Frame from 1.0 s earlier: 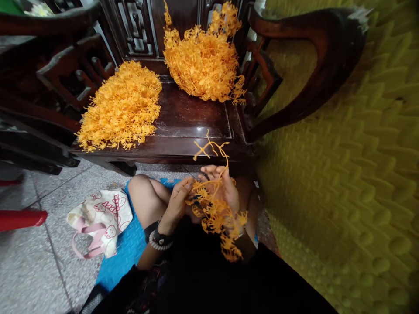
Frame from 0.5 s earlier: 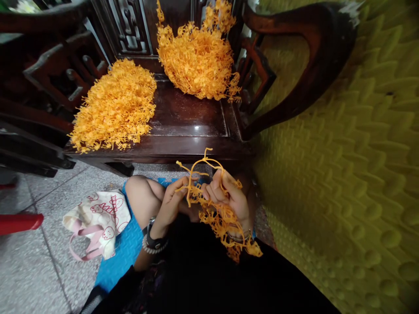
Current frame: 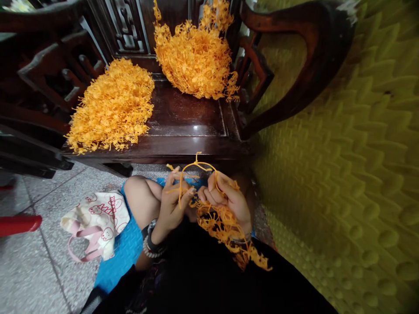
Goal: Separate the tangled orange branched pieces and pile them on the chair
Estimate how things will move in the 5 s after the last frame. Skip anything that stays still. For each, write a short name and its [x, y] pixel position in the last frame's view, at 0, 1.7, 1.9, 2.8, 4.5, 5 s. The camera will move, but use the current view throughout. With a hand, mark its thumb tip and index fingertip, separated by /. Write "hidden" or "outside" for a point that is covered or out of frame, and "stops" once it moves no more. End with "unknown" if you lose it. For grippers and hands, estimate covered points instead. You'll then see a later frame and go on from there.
orange branched plastic stem: [219, 216] [201, 192] [204, 186] [205, 226] [176, 203] [204, 215]
left hand: [178, 183]/[183, 194] [161, 172]/[167, 183] [180, 177]/[184, 172] [178, 232]/[182, 244] [158, 195]/[164, 198] [172, 227]/[159, 236]
right hand: [225, 172]/[219, 188] [236, 163]/[230, 175] [239, 161]/[231, 170] [222, 190]/[224, 208] [254, 195]/[250, 175] [189, 225]/[200, 238]

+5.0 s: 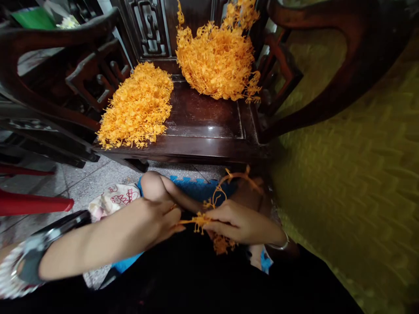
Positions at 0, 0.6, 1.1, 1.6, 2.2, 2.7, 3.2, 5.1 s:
orange branched plastic stem: [216, 218] [235, 200] [227, 192] [226, 165] [233, 174] [231, 167] [191, 173] [203, 212]
left hand: [184, 225]/[172, 232] [153, 166]/[144, 177] [145, 75]/[140, 62] [141, 86]/[135, 85] [136, 82]/[129, 80] [229, 185]/[233, 164] [188, 150]/[191, 160] [115, 128]/[150, 180]
right hand: [200, 226]/[211, 240] [231, 193]/[236, 214] [232, 170]/[223, 169] [234, 163]/[229, 163] [244, 162]/[239, 158] [241, 151]/[230, 137] [196, 175]/[195, 174] [218, 184]/[188, 187]

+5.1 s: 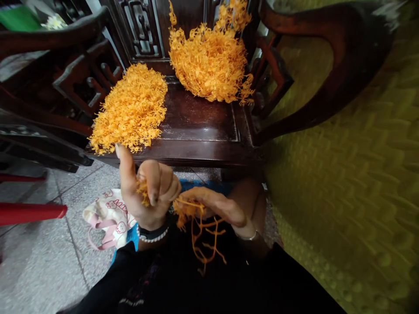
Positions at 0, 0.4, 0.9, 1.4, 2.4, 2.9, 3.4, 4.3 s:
orange branched plastic stem: [198, 222] [185, 209] [193, 197] [197, 191] [207, 171] [212, 188] [201, 224] [211, 175]
small bunch of orange sprigs: [144, 190] [143, 204] [141, 226] [118, 137] hidden hidden hidden hidden
left hand: [105, 143]/[144, 193] [144, 177]/[156, 205] [92, 160]/[132, 210] [98, 86]/[128, 115] [135, 79]/[135, 73] [206, 177]/[195, 186] [67, 124]/[86, 140] [176, 139]/[187, 130]
right hand: [213, 191]/[183, 194] [175, 201]/[185, 208] [183, 223]/[201, 230] [212, 194]/[210, 213] [214, 170]/[200, 179] [200, 179]/[213, 198] [224, 180]/[240, 204] [223, 161]/[208, 145]

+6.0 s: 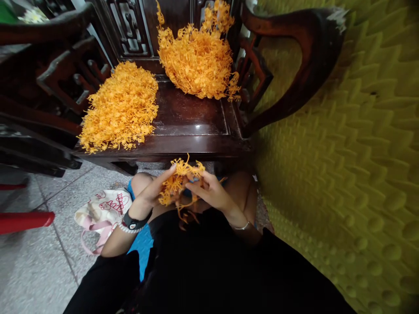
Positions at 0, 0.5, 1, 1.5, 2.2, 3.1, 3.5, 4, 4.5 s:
orange branched plastic stem: [181, 185] [174, 173] [183, 179] [184, 177] [185, 174] [188, 171] [177, 179] [183, 175] [184, 186]
left hand: [176, 165]/[186, 175] [136, 152]/[166, 172] [176, 174]/[188, 177] [175, 201]/[175, 191] [170, 164]/[176, 171] [178, 170]/[180, 179] [158, 168]/[155, 186] [174, 171]/[173, 189] [166, 198]/[168, 217]
right hand: [185, 184]/[184, 174] [188, 181]/[187, 189] [185, 166]/[190, 171] [198, 155]/[193, 164] [189, 177]/[189, 183] [195, 179]/[186, 171] [184, 184]/[185, 193] [198, 162]/[197, 166] [198, 151]/[201, 160]

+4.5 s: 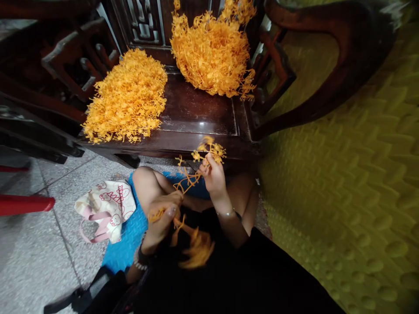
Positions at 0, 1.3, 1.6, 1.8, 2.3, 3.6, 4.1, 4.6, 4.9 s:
orange branched plastic stem: [190, 188] [181, 185] [173, 178] [177, 180] [177, 178] [206, 180] [213, 174] [224, 196] [202, 182]
left hand: [171, 199]/[171, 218] [132, 152]/[155, 152] [150, 156]/[171, 155] [174, 165]/[181, 164] [174, 167]/[175, 180] unknown
right hand: [207, 152]/[209, 160] [203, 176]/[196, 186] [226, 173]/[211, 164] [221, 166]/[219, 156] [178, 180]/[178, 185] [232, 163]/[235, 179] [250, 141]/[243, 157] [177, 190]/[172, 171] [227, 208]/[212, 202]

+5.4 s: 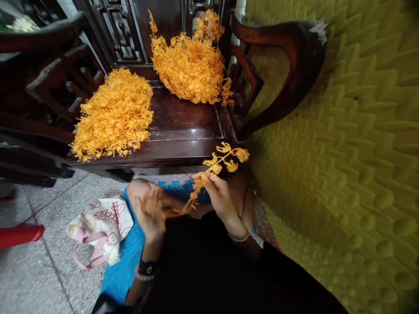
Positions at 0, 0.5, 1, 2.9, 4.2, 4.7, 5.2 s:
orange branched plastic stem: [202, 181] [176, 199] [151, 231] [194, 165] [192, 173] [209, 198] [207, 197]
left hand: [141, 198]/[153, 190] [202, 194]/[192, 172] [109, 162]/[121, 179] [190, 100]/[194, 104] [144, 102]/[163, 99] unknown
right hand: [203, 175]/[192, 179] [181, 189]/[176, 193] [153, 205]/[165, 213] [197, 151]/[201, 166] [198, 158]/[192, 164] [215, 184]/[208, 190] [210, 179]/[205, 188]

